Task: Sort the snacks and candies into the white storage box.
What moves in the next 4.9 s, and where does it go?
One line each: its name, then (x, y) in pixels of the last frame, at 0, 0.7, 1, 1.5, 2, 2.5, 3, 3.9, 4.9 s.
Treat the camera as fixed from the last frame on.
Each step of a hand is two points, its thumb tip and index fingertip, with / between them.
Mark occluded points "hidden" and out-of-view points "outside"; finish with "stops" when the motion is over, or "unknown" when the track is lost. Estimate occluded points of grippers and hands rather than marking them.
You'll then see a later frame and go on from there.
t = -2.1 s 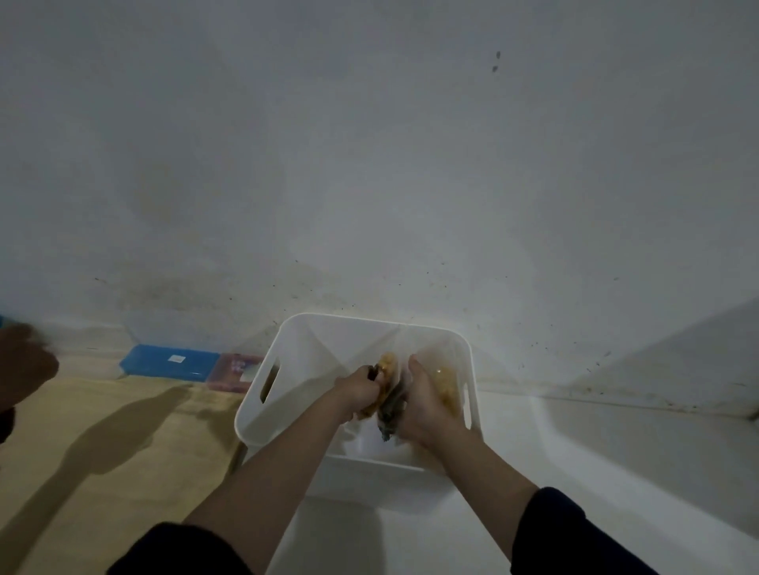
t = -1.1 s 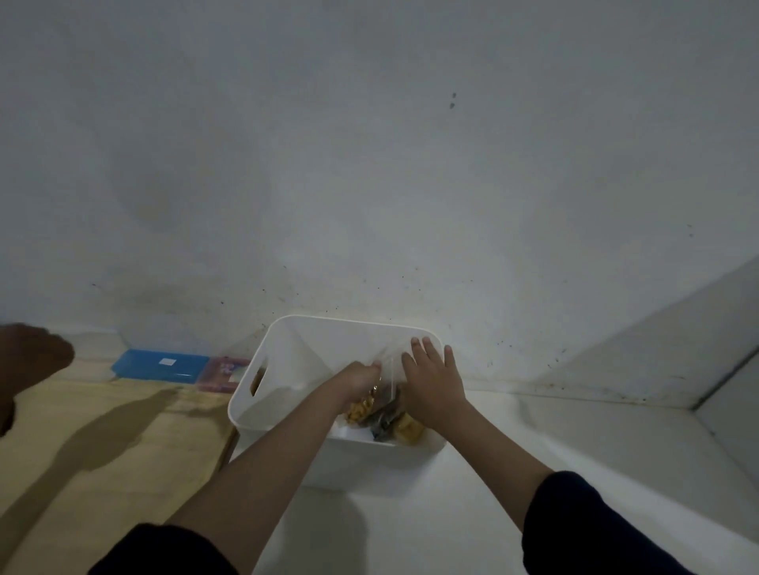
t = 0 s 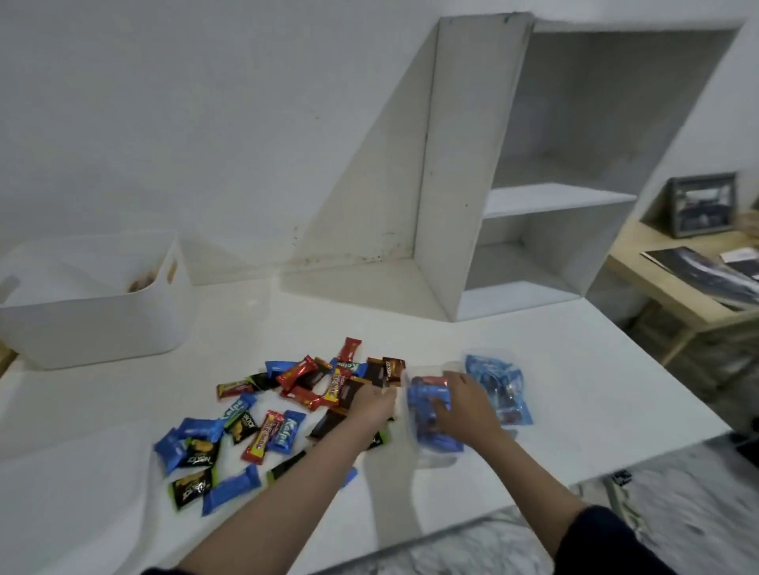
clear tub of light blue snacks: (498, 390) (498, 387) (513, 363) (455, 394) (451, 383) (263, 373) (93, 304) (39, 262) (74, 300)
clear tub of dark blue and red snacks: (432, 415) (444, 407) (446, 407) (462, 442) (459, 433) (263, 437) (93, 354) (25, 291) (56, 316)
left hand: (393, 387)/(393, 403) (429, 418)/(423, 415) (429, 419)/(426, 416) (442, 413)/(435, 419) (437, 396)/(427, 406) (236, 380)/(239, 396) (56, 305)/(58, 317) (3, 259)/(9, 269) (52, 284)/(47, 284)
right hand: (436, 401)/(444, 385) (535, 401)/(527, 406) (547, 381)/(538, 389) (488, 407)/(481, 409) (466, 382)/(453, 395) (288, 368)/(272, 380) (117, 297)/(110, 311) (42, 257)/(47, 266) (76, 293)/(71, 294)

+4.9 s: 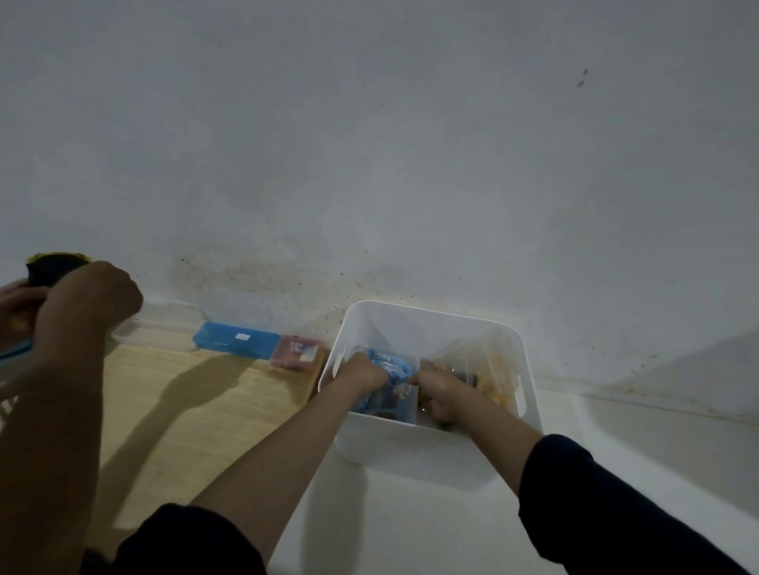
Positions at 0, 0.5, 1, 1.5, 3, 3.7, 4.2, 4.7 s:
handful of red, brown and blue candies: hidden hidden hidden outside (630, 533) (442, 412) hidden hidden
handful of brown and blue candies: hidden hidden hidden outside (753, 551) (502, 413) hidden hidden
left hand: (388, 372)/(371, 360) (523, 454)/(491, 429) outside outside (665, 566)/(622, 551) (464, 363)/(439, 352) (591, 500)/(564, 478) outside
right hand: (405, 387)/(397, 385) (562, 460)/(564, 467) outside outside (726, 537)/(746, 532) (501, 410)/(533, 366) (645, 545)/(663, 512) outside

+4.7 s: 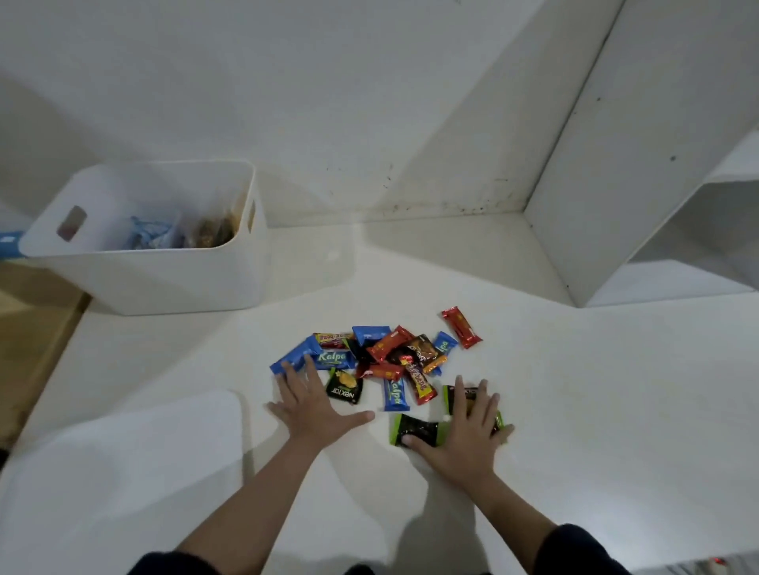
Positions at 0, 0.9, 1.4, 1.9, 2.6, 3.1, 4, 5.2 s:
handful of blue, red and black candies: (320, 365) (355, 352) (273, 294) (166, 201) hidden hidden hidden hidden
handful of black, green and brown candies: (441, 415) (407, 346) (364, 260) (190, 183) hidden hidden hidden hidden
handful of blue, red and green candies: hidden hidden hidden hidden (367, 307) (367, 307) (384, 326) (302, 298)
handful of red and brown candies: hidden hidden hidden hidden hidden (405, 326) (415, 323) (390, 291)
red and yellow candy bar: hidden hidden (382, 416) (382, 416) (382, 416) (382, 416) (423, 346) (400, 368)
left hand: (378, 410)/(304, 355) (367, 371)/(355, 358) (283, 285)/(275, 285) (173, 201)/(163, 207) (202, 237)/(196, 225) (368, 341)/(353, 311) (397, 353)/(378, 319) (305, 310)/(300, 305)
right hand: (402, 434)/(459, 381) (405, 359)/(409, 347) (348, 276)/(358, 260) (171, 188)/(190, 187) (258, 247)/(282, 234) (359, 400)/(396, 362) (408, 336)/(408, 318) (376, 307)/(368, 298)

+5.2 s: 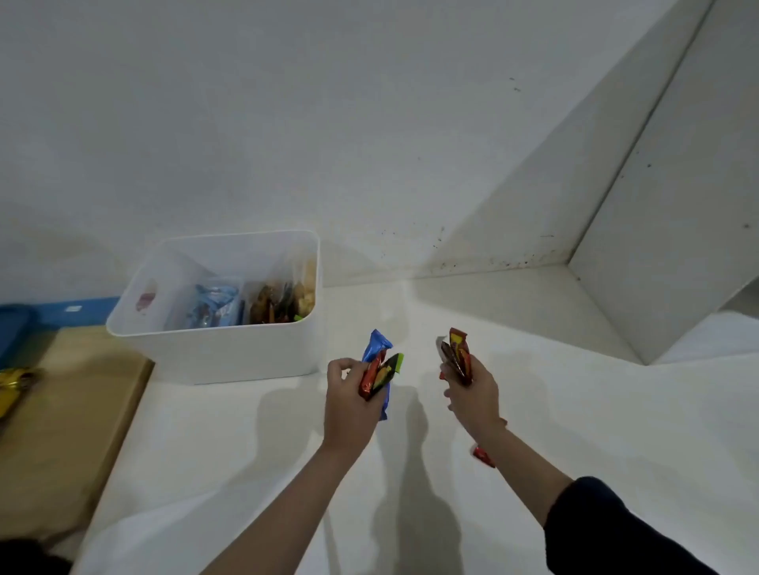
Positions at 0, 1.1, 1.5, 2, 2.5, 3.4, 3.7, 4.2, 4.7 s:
white box lid: (208, 533) (208, 533) (208, 533) (208, 533) (208, 533) (208, 533) outside (170, 560) (181, 318)
handful of blue, red and green candies: (378, 370) (243, 316) (243, 316) (243, 316) (243, 316) hidden hidden hidden hidden
handful of red and brown candies: (457, 356) (289, 314) (289, 314) (289, 314) (289, 314) hidden hidden hidden hidden
red and yellow candy bar: (484, 454) (484, 454) (484, 454) (438, 420) (270, 289) hidden hidden hidden hidden
left hand: (384, 383)/(379, 378) (282, 406)/(273, 383) (278, 422)/(239, 402) (277, 425)/(241, 402) (281, 424)/(242, 402) (174, 536)/(143, 513) outside (62, 534)/(26, 560) (106, 313)/(94, 322)
right hand: (449, 375)/(442, 366) (338, 357)/(348, 336) (433, 442)/(461, 432) (439, 453)/(442, 423) (294, 301)/(295, 286) (286, 529)/(304, 487) outside/(308, 524) (275, 479)/(305, 443) (267, 286)/(304, 266)

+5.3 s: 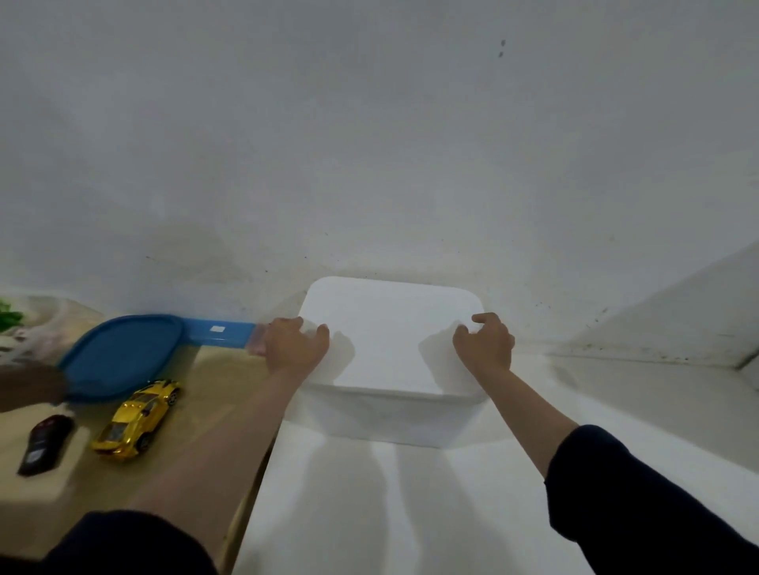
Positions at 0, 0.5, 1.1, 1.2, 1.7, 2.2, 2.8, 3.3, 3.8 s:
white box lid: (390, 337) (392, 337) (393, 338) (391, 337) (391, 335) (402, 327) (393, 333) stops
left hand: (321, 325)/(299, 325) (343, 336)/(306, 315) (345, 336)/(306, 313) (345, 335)/(304, 313) (340, 325)/(303, 307) (348, 321)/(314, 306) (331, 320)/(309, 314) (330, 312)/(306, 303) (333, 320)/(310, 314)
right hand: (464, 326)/(476, 318) (467, 337)/(473, 326) (482, 341)/(489, 341) (481, 338)/(482, 350) (481, 347)/(477, 352) (493, 343)/(490, 328) (483, 356)/(480, 346) (490, 350)/(490, 323) (492, 357)/(487, 330)

